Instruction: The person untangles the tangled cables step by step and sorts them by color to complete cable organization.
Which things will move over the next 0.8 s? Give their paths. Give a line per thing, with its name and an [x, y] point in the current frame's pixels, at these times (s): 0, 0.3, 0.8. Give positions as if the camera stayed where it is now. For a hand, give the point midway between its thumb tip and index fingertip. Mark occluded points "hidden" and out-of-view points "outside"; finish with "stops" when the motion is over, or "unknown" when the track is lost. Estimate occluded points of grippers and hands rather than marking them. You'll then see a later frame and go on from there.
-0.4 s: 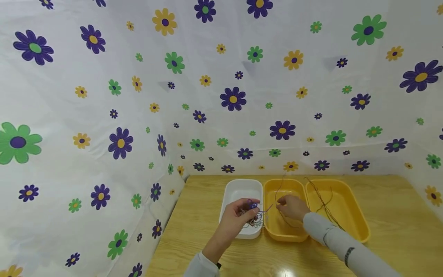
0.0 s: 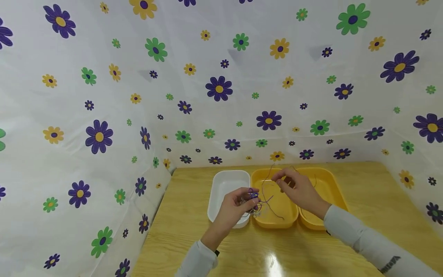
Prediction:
tangled bundle of purple and white wires: [251, 203] [259, 204] [267, 210]
left hand: [250, 192] [253, 193] [258, 200]
right hand: [264, 179] [262, 196] [261, 204]

